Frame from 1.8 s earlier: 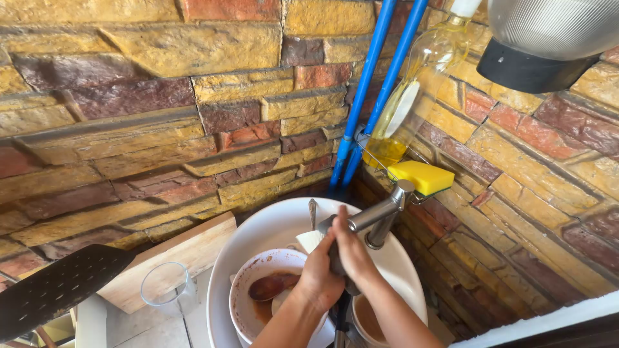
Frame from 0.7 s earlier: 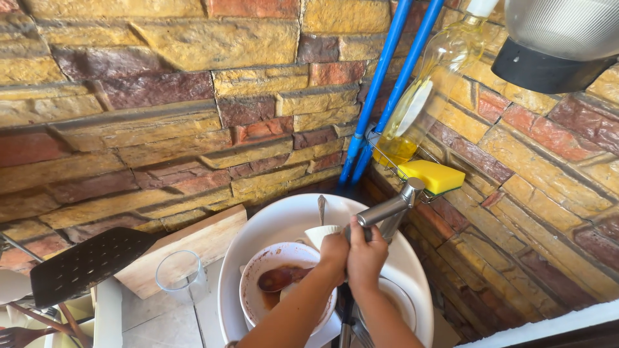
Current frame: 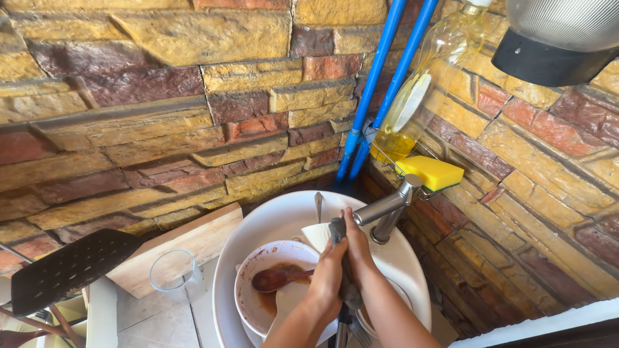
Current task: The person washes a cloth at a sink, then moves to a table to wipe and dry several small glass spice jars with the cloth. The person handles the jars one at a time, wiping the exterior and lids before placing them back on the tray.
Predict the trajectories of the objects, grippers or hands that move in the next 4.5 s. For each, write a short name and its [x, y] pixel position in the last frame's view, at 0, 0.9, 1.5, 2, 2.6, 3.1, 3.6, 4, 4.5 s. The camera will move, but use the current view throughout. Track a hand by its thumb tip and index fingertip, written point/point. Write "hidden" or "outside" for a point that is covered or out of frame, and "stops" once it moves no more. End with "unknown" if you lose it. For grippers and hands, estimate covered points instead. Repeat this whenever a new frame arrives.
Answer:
dark grey cloth: [344, 261] [358, 243] [345, 233] [352, 229] [343, 230] [346, 255] [360, 257] [360, 243] [353, 251]
left hand: [341, 236]/[339, 232] [350, 224]/[361, 225] [349, 234]/[352, 228] [342, 233]/[343, 229] [345, 221]/[344, 210] [348, 229]/[342, 226] [353, 241]/[360, 232] [337, 218]/[351, 222] [350, 218]/[364, 231]
right hand: [348, 210]/[331, 217] [361, 215]/[354, 214] [364, 220]/[350, 216] [349, 219]/[353, 218] [356, 230]/[344, 226] [362, 228]/[366, 240] [395, 220]/[385, 227] [391, 218]/[378, 218] [372, 218]/[369, 218]

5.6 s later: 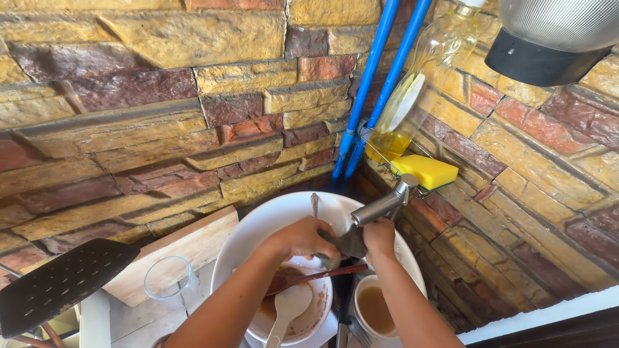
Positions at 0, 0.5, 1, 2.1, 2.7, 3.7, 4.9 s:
dark grey cloth: [349, 244] [348, 227] [352, 245] [343, 234] [349, 251] [350, 234] [357, 242]
left hand: [334, 257]/[332, 246] [348, 218]/[358, 223] [354, 228]/[360, 219] [339, 219]/[343, 207] [344, 222]/[352, 228] [326, 217]/[328, 210] [364, 222]/[350, 213]
right hand: [364, 216]/[358, 215] [354, 222]/[352, 219] [371, 217]/[361, 220] [370, 226]/[360, 227] [363, 223]/[359, 219] [375, 217]/[365, 217] [379, 228]/[357, 223]

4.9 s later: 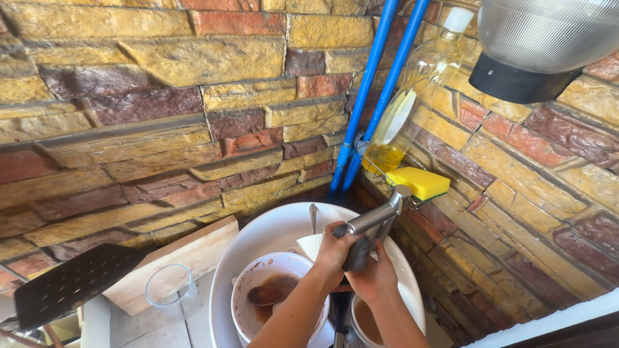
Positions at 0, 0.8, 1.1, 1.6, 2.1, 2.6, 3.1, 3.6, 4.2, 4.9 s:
dark grey cloth: [356, 253] [348, 249] [345, 245] [344, 243] [334, 260] [348, 263] [338, 264] [348, 256] [357, 257] [346, 253]
left hand: [362, 233]/[348, 224] [358, 215]/[361, 217] [354, 205]/[355, 220] [346, 209]/[345, 211] [348, 234]/[345, 231] [354, 244]/[355, 227] [350, 245]/[351, 228] [347, 242]/[352, 227] [368, 243]/[341, 221] [361, 217]/[364, 218]
right hand: [377, 239]/[355, 234] [332, 255]/[339, 253] [326, 256]/[335, 259] [336, 244]/[337, 233] [398, 226]/[399, 219] [400, 205]/[398, 181] [357, 255]/[351, 247] [373, 235]/[360, 243] [367, 230]/[355, 229] [332, 256]/[334, 254]

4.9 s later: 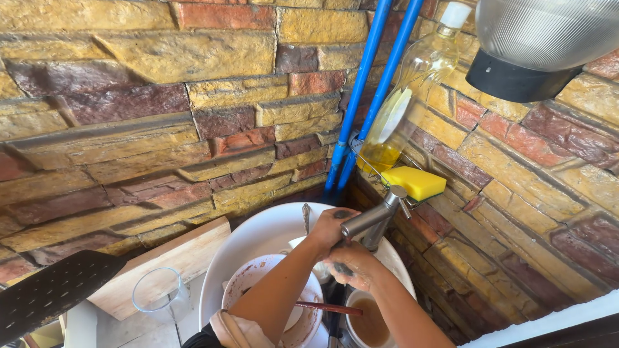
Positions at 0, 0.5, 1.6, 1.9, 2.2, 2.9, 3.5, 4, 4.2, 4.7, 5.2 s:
dark grey cloth: [341, 253] [338, 246] [338, 271] [341, 261] [349, 257] [333, 256] [337, 259] [340, 245] [341, 248] [341, 248] [324, 243]
left hand: [357, 216]/[360, 218] [340, 202]/[344, 218] [345, 233]/[354, 227] [347, 237]/[345, 212] [345, 235]/[345, 228] [341, 225]/[336, 213] [348, 230]/[351, 216] [349, 224]/[354, 212] [349, 229]/[360, 215] [344, 208]/[346, 221] [319, 195]/[332, 209]
right hand: [327, 256]/[329, 254] [325, 249]/[329, 252] [340, 213]/[333, 226] [356, 230]/[352, 229] [372, 222]/[362, 225] [353, 234]/[345, 230] [343, 253]/[339, 236] [328, 261]/[327, 255] [326, 261]/[331, 263] [324, 258]/[332, 265] [334, 239]/[338, 238]

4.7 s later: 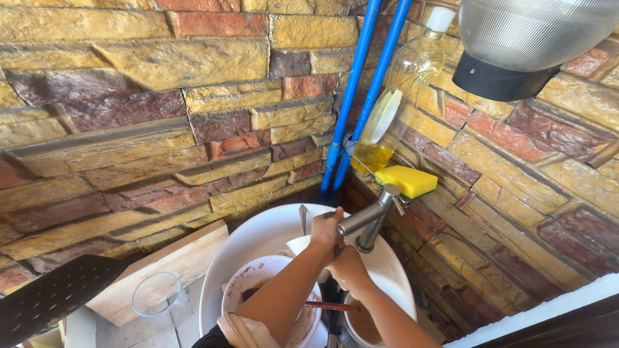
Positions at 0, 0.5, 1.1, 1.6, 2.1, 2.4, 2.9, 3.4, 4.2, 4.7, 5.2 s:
dark grey cloth: [339, 247] [321, 244] [332, 269] [342, 261] [338, 250] [335, 249] [322, 265] [333, 262] [346, 258] [366, 256] [351, 252]
left hand: [340, 208]/[342, 222] [315, 196]/[328, 210] [349, 232]/[332, 217] [351, 222]/[356, 214] [346, 217]/[350, 218] [342, 206]/[344, 220] [333, 234]/[332, 226] [343, 228]/[348, 224] [351, 241]/[348, 227] [339, 268]/[342, 229] [325, 222]/[327, 213]
right hand: [322, 258]/[330, 266] [331, 239]/[335, 238] [340, 244]/[332, 242] [336, 255]/[325, 257] [325, 261]/[327, 266] [321, 258]/[328, 267] [349, 240]/[341, 241] [347, 226]/[345, 229] [375, 219]/[370, 224] [376, 225]/[365, 230] [379, 232]/[370, 228]

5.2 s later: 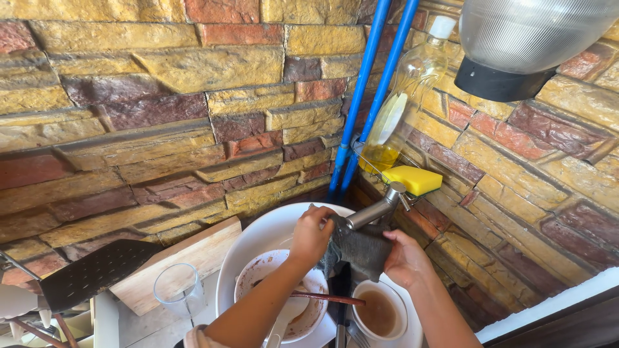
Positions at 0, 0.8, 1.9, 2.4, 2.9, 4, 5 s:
dark grey cloth: [358, 251] [357, 248] [355, 245] [346, 262] [341, 261] [345, 253] [343, 240]
left hand: [333, 222]/[334, 213] [333, 217]/[340, 224] [336, 229]/[334, 224] [345, 217]/[346, 229] [350, 237]/[354, 232] [351, 230]/[351, 224] [351, 200]/[355, 209]
right hand: [386, 232]/[377, 229] [387, 231]/[378, 230] [382, 235]/[378, 232] [364, 231]/[359, 224] [369, 237]/[362, 242] [337, 266]/[336, 253] [330, 253]/[331, 253]

